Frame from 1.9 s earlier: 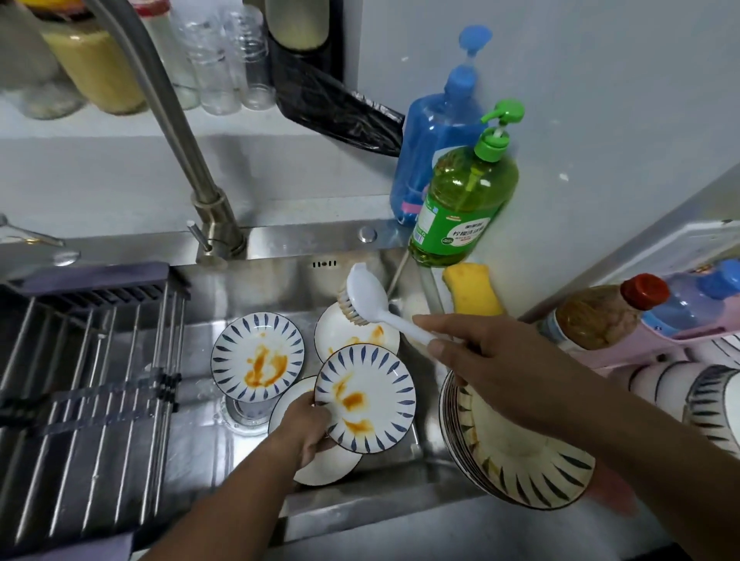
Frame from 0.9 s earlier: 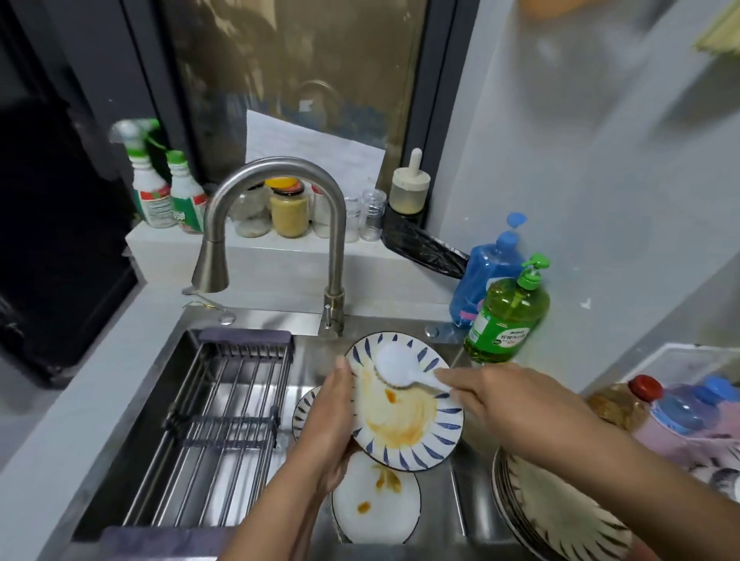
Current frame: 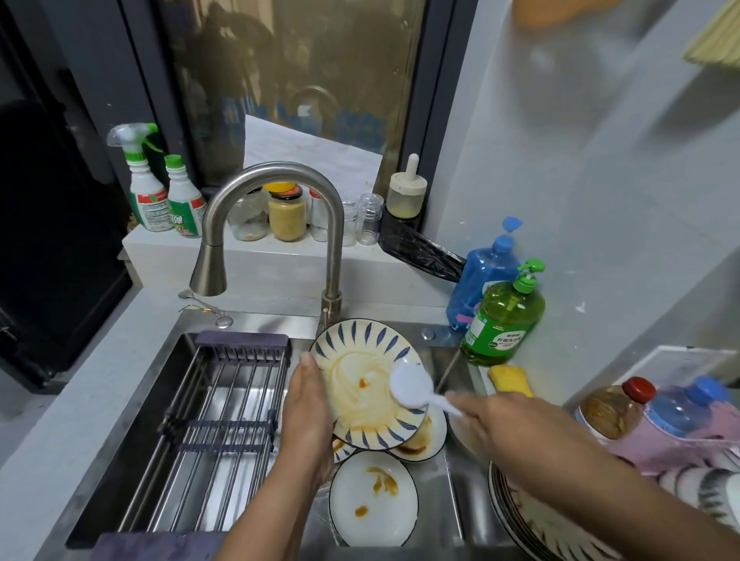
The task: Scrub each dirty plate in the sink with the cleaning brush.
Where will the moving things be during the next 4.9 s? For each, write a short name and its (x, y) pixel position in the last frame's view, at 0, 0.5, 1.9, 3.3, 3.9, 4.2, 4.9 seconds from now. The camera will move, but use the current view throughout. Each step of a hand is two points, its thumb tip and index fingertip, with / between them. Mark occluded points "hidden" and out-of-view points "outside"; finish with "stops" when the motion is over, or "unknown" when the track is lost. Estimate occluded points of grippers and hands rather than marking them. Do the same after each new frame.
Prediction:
white dish brush: (430, 397) (382, 437) (428, 401) (512, 419) (569, 403) (572, 393) (580, 406)
blue-patterned plate: (369, 384) (385, 394) (366, 371) (483, 415) (558, 470) (575, 483) (576, 493)
left hand: (307, 348)/(317, 348) (312, 356)/(355, 381) (310, 340)/(318, 337) (418, 363)/(441, 377) (492, 398)/(512, 422) (511, 408)/(524, 431) (517, 424)/(509, 424)
right hand: (465, 411)/(442, 393) (420, 435)/(393, 417) (462, 417)/(438, 393) (545, 436)/(517, 411) (609, 423)/(577, 407) (609, 415)/(580, 398) (620, 431)/(587, 410)

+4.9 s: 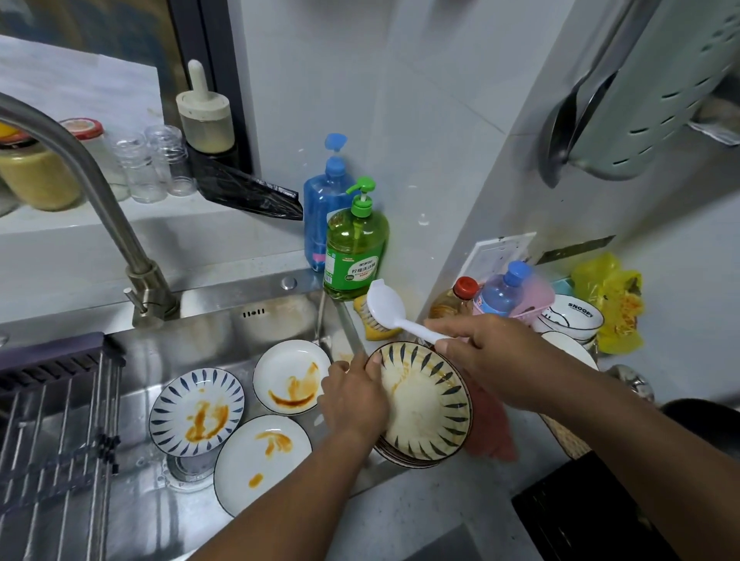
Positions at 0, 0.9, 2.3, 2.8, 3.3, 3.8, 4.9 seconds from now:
white dish brush: (405, 324) (274, 358) (184, 405) (177, 385) (152, 383) (192, 348) (198, 344)
white black-rimmed plate: (262, 465) (263, 465) (209, 376) (174, 366) (195, 361) (210, 380) (215, 383)
left hand: (371, 352)/(370, 352) (217, 480)/(215, 482) (186, 444)/(201, 385) (161, 443)/(164, 374) (181, 440)/(191, 371) (178, 464)/(200, 386) (194, 429)/(195, 393)
right hand: (439, 337)/(411, 326) (302, 360)/(285, 347) (219, 392)/(196, 381) (215, 382)/(188, 365) (193, 388)/(165, 368) (231, 350)/(202, 335) (237, 353)/(211, 338)

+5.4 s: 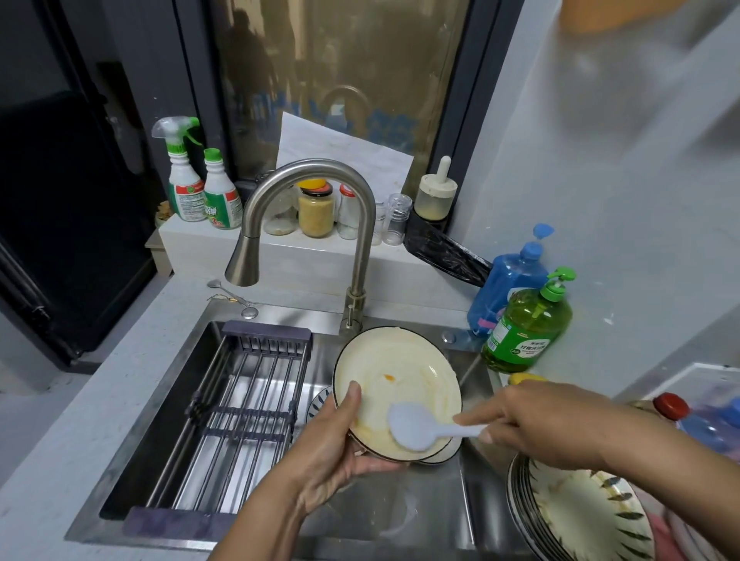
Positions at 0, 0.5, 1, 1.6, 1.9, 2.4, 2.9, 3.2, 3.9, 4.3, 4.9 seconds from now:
white dish brush: (438, 429) (420, 416) (421, 438) (474, 454) (582, 419) (598, 392) (595, 397) (570, 396) (441, 368) (412, 367) (413, 374)
white black-rimmed plate: (397, 393) (405, 396) (402, 378) (474, 420) (525, 430) (587, 483) (592, 504) (593, 505) (594, 516) stops
blue-patterned plate: (335, 416) (335, 416) (335, 416) (335, 416) (335, 416) (335, 416) (335, 416) (335, 416) (335, 416) (340, 423) (375, 415)
left hand: (362, 386)/(377, 394) (374, 385)/(387, 393) (375, 376)/(377, 374) (427, 386)/(447, 405) (474, 384)/(489, 407) (557, 429)/(529, 451) (559, 459)/(526, 462) (571, 456)/(520, 439) (359, 436)/(365, 448) (344, 458)/(341, 452) (359, 438)/(356, 420)
right hand: (475, 425)/(442, 410) (455, 426)/(425, 400) (459, 453)/(443, 452) (517, 464)/(488, 444) (619, 434)/(585, 422) (631, 417)/(612, 398) (638, 426)/(609, 399) (609, 423)/(584, 399) (469, 383)/(453, 365) (436, 379)/(420, 366) (434, 381)/(420, 366)

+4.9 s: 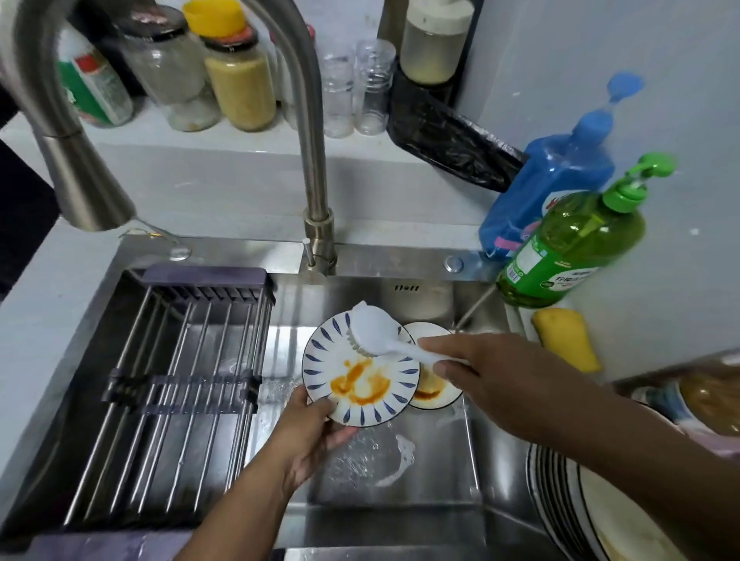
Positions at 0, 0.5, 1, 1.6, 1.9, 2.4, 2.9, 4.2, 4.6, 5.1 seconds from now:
white dish brush: (400, 346) (370, 392) (347, 426) (431, 385) (343, 408) (440, 399) (368, 450) (516, 456) (551, 394) (737, 387)
blue-patterned plate: (361, 368) (381, 386) (380, 417) (339, 362) (379, 397) (375, 402) (391, 426) (397, 418) (496, 434) (640, 485)
left hand: (337, 407)/(335, 382) (354, 462)/(364, 397) (338, 508)/(363, 429) (316, 453)/(313, 377) (355, 500)/(368, 406) (307, 412)/(346, 397) (321, 430)/(366, 419) (322, 393)/(365, 381) (423, 388)/(457, 390) (590, 411)/(584, 423)
right hand: (432, 358)/(410, 332) (418, 409)/(384, 369) (404, 447)/(366, 404) (489, 414)/(458, 392) (391, 430)/(357, 394) (492, 421)/(444, 382) (436, 473)/(384, 424) (579, 478)/(520, 461) (617, 423)/(563, 372) outside

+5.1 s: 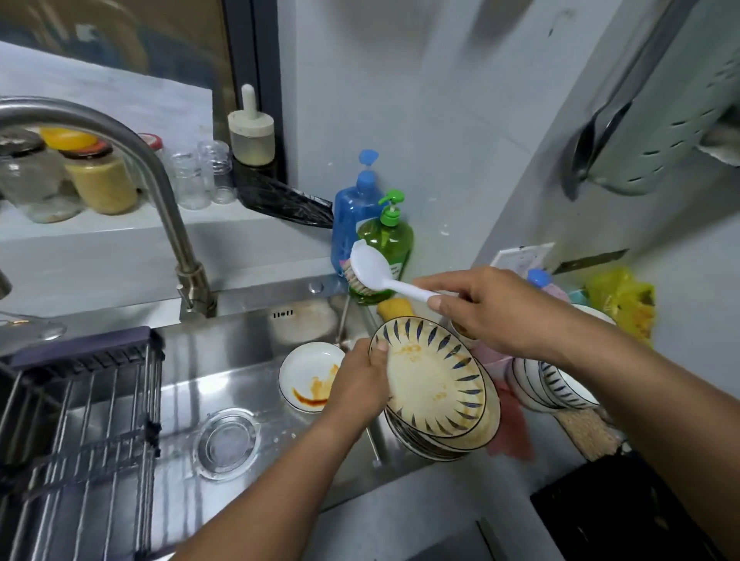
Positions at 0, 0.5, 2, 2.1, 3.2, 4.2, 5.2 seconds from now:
white dish brush: (394, 285) (423, 292) (319, 301) (318, 299) (278, 331) (295, 345) (287, 406)
blue-patterned plate: (428, 377) (450, 396) (453, 402) stops
white black-rimmed plate: (313, 377) (313, 377) (313, 377) (316, 370) (244, 373) (220, 374) (235, 374)
left hand: (380, 336)/(388, 350) (416, 357)/(415, 357) (299, 408)/(301, 404) (298, 407)/(299, 397) (242, 440)/(253, 387) (217, 441)/(220, 381) (199, 380)/(229, 378)
right hand: (429, 294)/(410, 279) (458, 304)/(439, 290) (339, 304)/(326, 290) (338, 301)/(325, 286) (303, 335)/(293, 329) (335, 343)/(310, 343) (321, 391)/(290, 391)

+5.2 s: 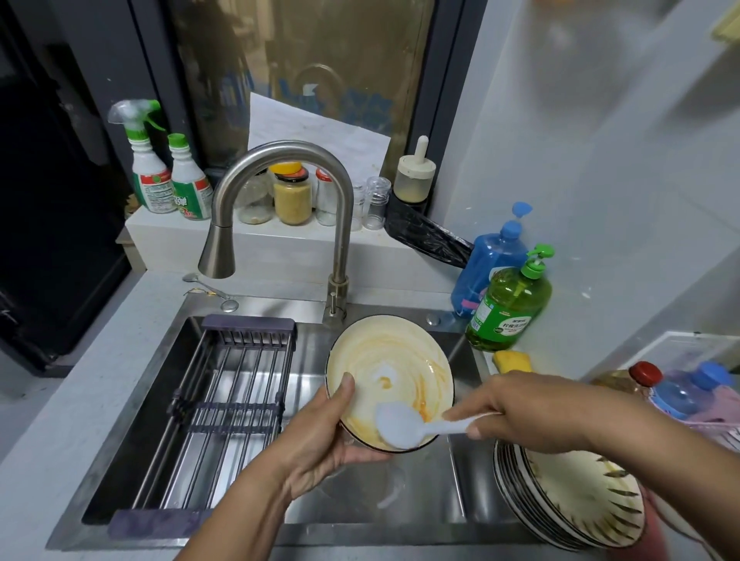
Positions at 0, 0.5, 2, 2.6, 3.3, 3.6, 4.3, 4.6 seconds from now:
white dish brush: (429, 427) (415, 368) (416, 357) (467, 367) (547, 308) (562, 325) (513, 342) (440, 336)
white black-rimmed plate: (390, 383) (410, 401) (419, 389) (427, 396) (594, 446) (612, 468) (599, 472) (599, 472)
left hand: (358, 379)/(371, 384) (369, 387)/(383, 390) (370, 372)/(388, 378) (372, 361)/(391, 373) (530, 377)/(520, 391) (550, 414)/(534, 418) (553, 402)/(495, 389) (386, 371)/(376, 358)
right hand: (464, 423)/(433, 414) (446, 379)/(425, 362) (446, 372)/(425, 360) (498, 374)/(472, 360) (587, 330)/(569, 313) (606, 348)/(583, 328) (554, 362)/(530, 340) (471, 368)/(457, 343)

